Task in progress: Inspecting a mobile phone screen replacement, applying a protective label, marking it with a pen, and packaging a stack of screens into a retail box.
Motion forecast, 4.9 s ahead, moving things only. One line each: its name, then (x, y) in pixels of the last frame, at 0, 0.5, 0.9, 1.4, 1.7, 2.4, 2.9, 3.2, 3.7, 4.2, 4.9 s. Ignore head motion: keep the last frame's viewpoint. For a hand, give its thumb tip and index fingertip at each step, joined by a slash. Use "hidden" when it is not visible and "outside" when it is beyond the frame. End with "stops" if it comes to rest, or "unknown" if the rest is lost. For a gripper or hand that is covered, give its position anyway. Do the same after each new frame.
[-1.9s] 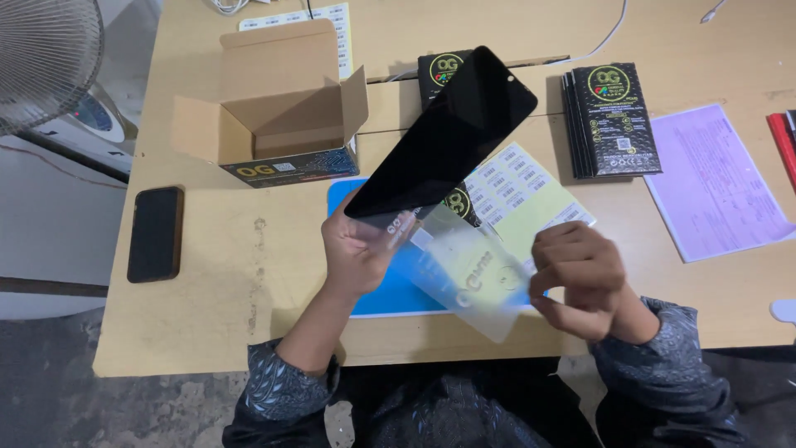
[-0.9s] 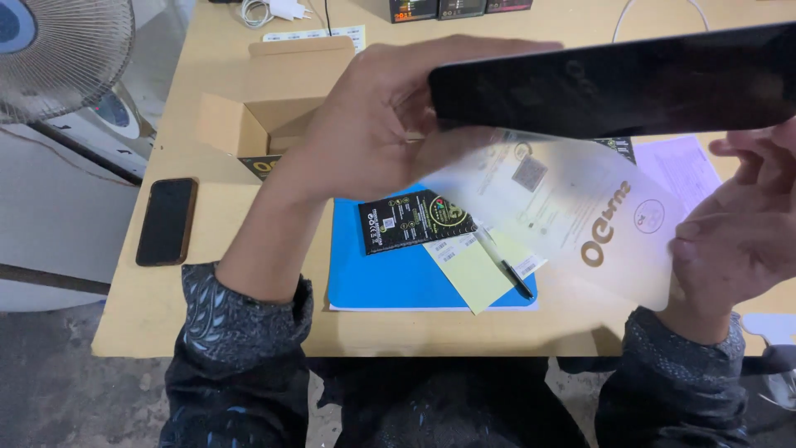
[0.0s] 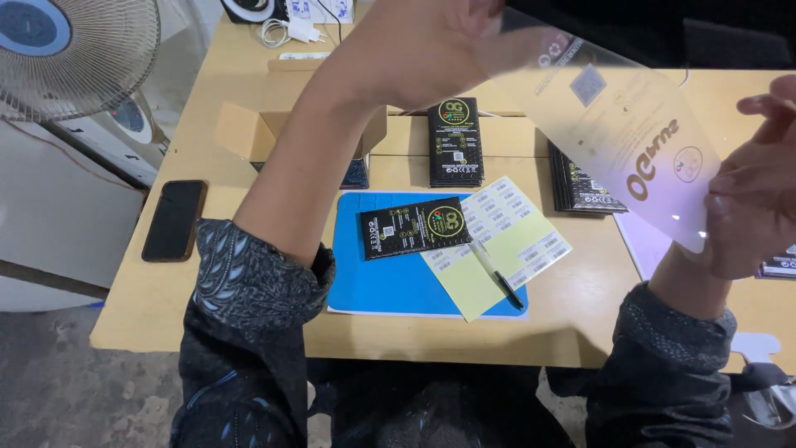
phone replacement screen: (653, 31) (643, 36) (608, 39) (489, 107) (457, 144) (434, 164) (423, 168) (421, 172) (443, 227) (445, 228) (444, 196)
clear printed protective film: (616, 131) (583, 135) (558, 143) (485, 196) (469, 211) (429, 229) (420, 229) (413, 233) (450, 222) (453, 203) (458, 197)
right hand: (712, 192)/(720, 186) (678, 192)/(686, 186) (653, 178)/(656, 173) (564, 186)/(561, 179) (538, 210)/(539, 207) (502, 249)/(506, 245) (492, 248)/(491, 243) (483, 253)/(485, 249) (516, 202)/(514, 206) (527, 198)/(523, 205) (523, 196)/(523, 197)

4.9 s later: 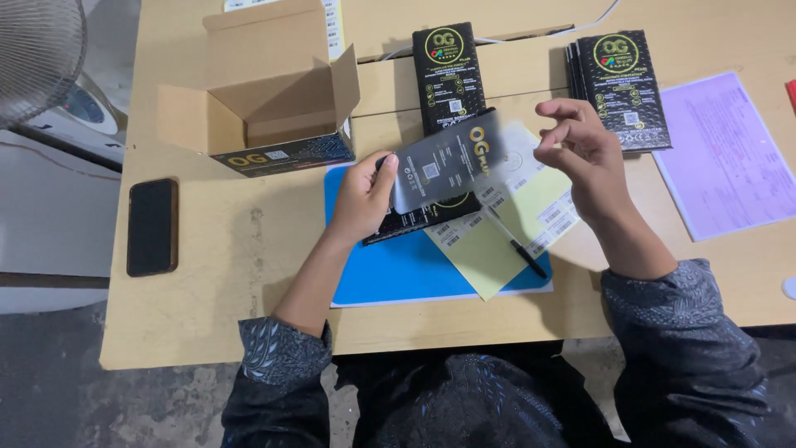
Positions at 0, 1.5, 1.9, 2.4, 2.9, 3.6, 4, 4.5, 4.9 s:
phone replacement screen: (442, 162) (474, 159) (470, 180) (464, 193) (462, 193) (471, 208) (467, 231) (488, 208) (450, 161)
clear printed protective film: (458, 162) (480, 145) (470, 180) (464, 193) (462, 193) (471, 208) (467, 231) hidden hidden
left hand: (391, 163)/(406, 168) (427, 186)/(437, 162) (454, 201)/(452, 185) (448, 195)/(463, 187) (443, 192)/(460, 176) (447, 211)/(456, 195) (455, 215)/(472, 197) (464, 218)/(480, 204) (455, 220)/(444, 177)
right hand: (538, 152)/(537, 152) (544, 128)/(509, 123) (471, 182)/(478, 142) (472, 193)/(471, 148) (478, 183)/(462, 167) (507, 157)/(495, 180) (533, 189)/(497, 134) (520, 148)/(512, 159) (468, 209)/(463, 195)

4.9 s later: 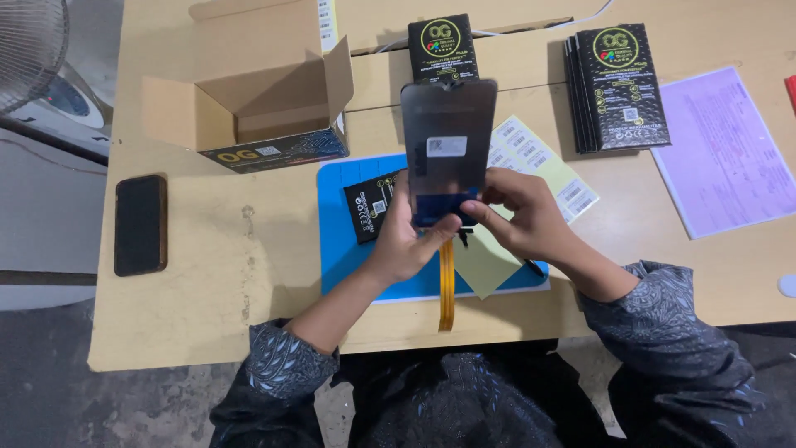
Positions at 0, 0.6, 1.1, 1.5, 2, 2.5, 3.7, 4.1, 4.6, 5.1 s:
phone replacement screen: (448, 154) (476, 126) (476, 125) (547, 80) (525, 90) (513, 102) (438, 190) (454, 144) (453, 166) (479, 189)
black and clear pen: (531, 265) (531, 265) (531, 265) (531, 265) (531, 265) (531, 265) hidden hidden (522, 257) (481, 288)
left hand: (453, 215)/(441, 170) (449, 213)/(465, 240) (466, 224)/(470, 211) (477, 231)/(479, 198) (487, 300)/(496, 269) (481, 278)/(492, 262) (463, 239)/(465, 231) (423, 199)/(414, 155) (419, 198)/(441, 182) (450, 216)/(455, 195)
right hand: (465, 204)/(460, 189) (484, 176)/(471, 164) (474, 182)/(468, 166) (543, 122)/(537, 107) (538, 131)/(527, 118) (511, 140)/(506, 130) (468, 206)/(454, 226) (474, 199)/(462, 196) (515, 232)/(513, 214) (521, 252)/(520, 243)

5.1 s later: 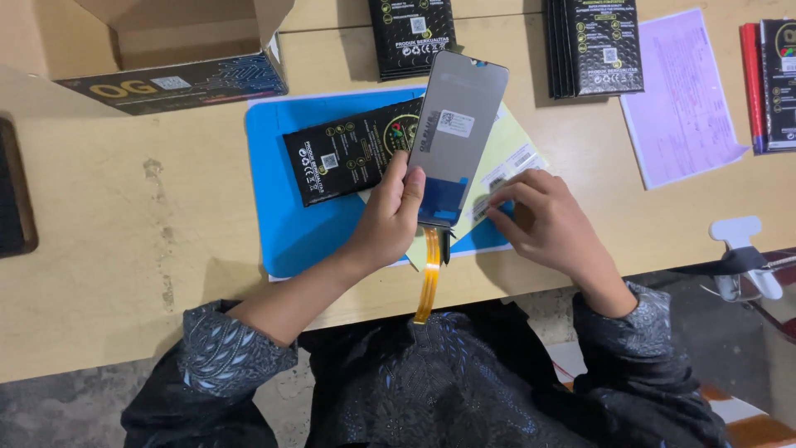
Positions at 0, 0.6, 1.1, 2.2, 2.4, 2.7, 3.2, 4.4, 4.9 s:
phone replacement screen: (455, 139) (462, 140) (454, 138) (455, 142) (453, 143) (460, 148) (473, 184) (400, 251) (398, 249)
black and clear pen: (445, 246) (445, 246) (445, 246) (445, 246) (445, 246) (445, 246) (445, 246) (512, 256) (487, 253)
yellow barcode label sheet: (488, 174) (489, 168) (445, 146) stops
small white barcode sticker: (486, 203) (486, 201) (481, 211) (469, 106) (466, 108) (470, 111) (479, 149) (387, 233) (388, 231)
left hand: (423, 172)/(425, 145) (426, 182)/(432, 158) (424, 174)/(418, 149) (425, 177)/(436, 177) (422, 180)/(433, 176) (421, 182)/(436, 164) (452, 212)/(454, 199) (408, 256)/(387, 234) (405, 251)/(386, 236)
right hand: (493, 210)/(492, 199) (489, 209)/(490, 193) (489, 224)/(494, 205) (486, 116)/(492, 105) (480, 116)/(503, 91) (493, 117)/(499, 66) (464, 156)/(491, 101) (445, 242)/(477, 241) (420, 219)/(441, 235)

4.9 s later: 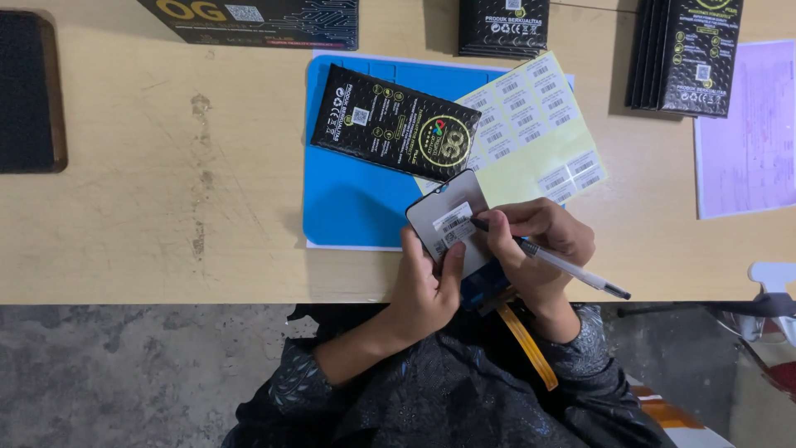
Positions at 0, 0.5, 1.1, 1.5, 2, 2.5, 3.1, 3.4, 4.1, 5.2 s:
phone replacement screen: (460, 239) (458, 236) (456, 236) (457, 239) (457, 238) (472, 258) (561, 122) (607, 41) hidden hidden
black OG screen sleeve: (396, 124) (396, 124) (396, 124) (396, 124) (396, 124) (396, 124) (396, 124) (391, 127) (409, 123) (664, 32)
stack of black OG sleeves: (684, 56) (684, 56) (684, 56) (684, 56) (684, 56) (684, 56) (684, 56) (684, 56) (684, 56) (688, 35)
black and clear pen: (551, 259) (548, 254) (547, 256) (552, 256) (551, 258) (525, 179) (551, 222) stops
small white barcode sticker: (453, 219) (451, 216) (449, 217) (451, 220) (451, 218) (468, 224) (590, 70) (656, 5) hidden hidden
left hand: (467, 243)/(450, 224) (468, 244)/(448, 224) (463, 242)/(449, 229) (467, 244)/(450, 229) (465, 245)/(449, 223) (471, 253)/(468, 224) (497, 165)/(505, 103) (443, 191)/(455, 69) (487, 168)/(451, 53) (705, 19)/outside
right hand: (486, 212)/(504, 232) (487, 208)/(503, 229) (491, 207)/(506, 234) (496, 208)/(508, 234) (504, 204)/(518, 242) (524, 198)/(544, 178) (620, 90)/(643, 2) (670, 45)/outside (508, 155)/(518, 83) (726, 10)/(745, 4)

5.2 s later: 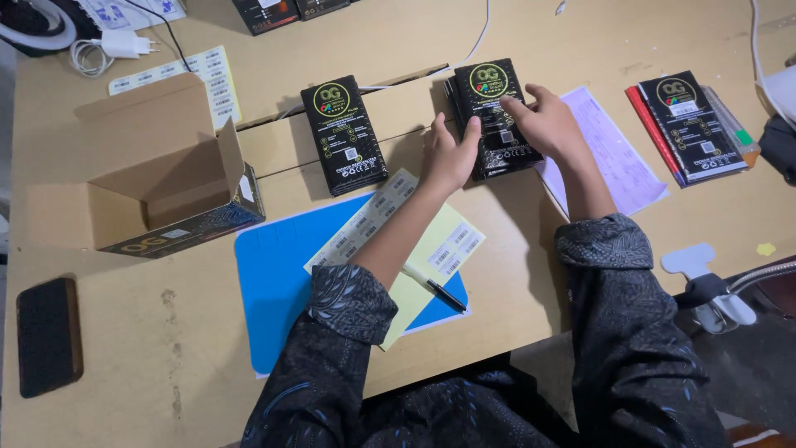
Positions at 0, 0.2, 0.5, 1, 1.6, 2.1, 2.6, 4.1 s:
black OG screen sleeve: (496, 117) (497, 114) (513, 114) (516, 139) (499, 168) (496, 176) hidden hidden
stack of black OG sleeves: (491, 122) (492, 118) (509, 115) (511, 125) (485, 157) (483, 158) (354, 236) (297, 300)
open cardboard retail box: (162, 187) (162, 187) (162, 187) (162, 187) (167, 186) (146, 177) (297, 261) (316, 253)
left hand: (478, 117)/(440, 114) (490, 132)/(443, 112) (491, 153)/(467, 111) (481, 169)/(459, 111) (163, 242)/(128, 236) (148, 241)/(119, 246) (285, 320)/(265, 322) (291, 327)/(258, 301)
right hand: (500, 102)/(522, 88) (491, 112)/(499, 112) (500, 133)/(505, 92) (489, 155)/(495, 121) (479, 190)/(477, 146) (476, 196)/(475, 162) (351, 308)/(358, 277) (325, 323)/(301, 270)

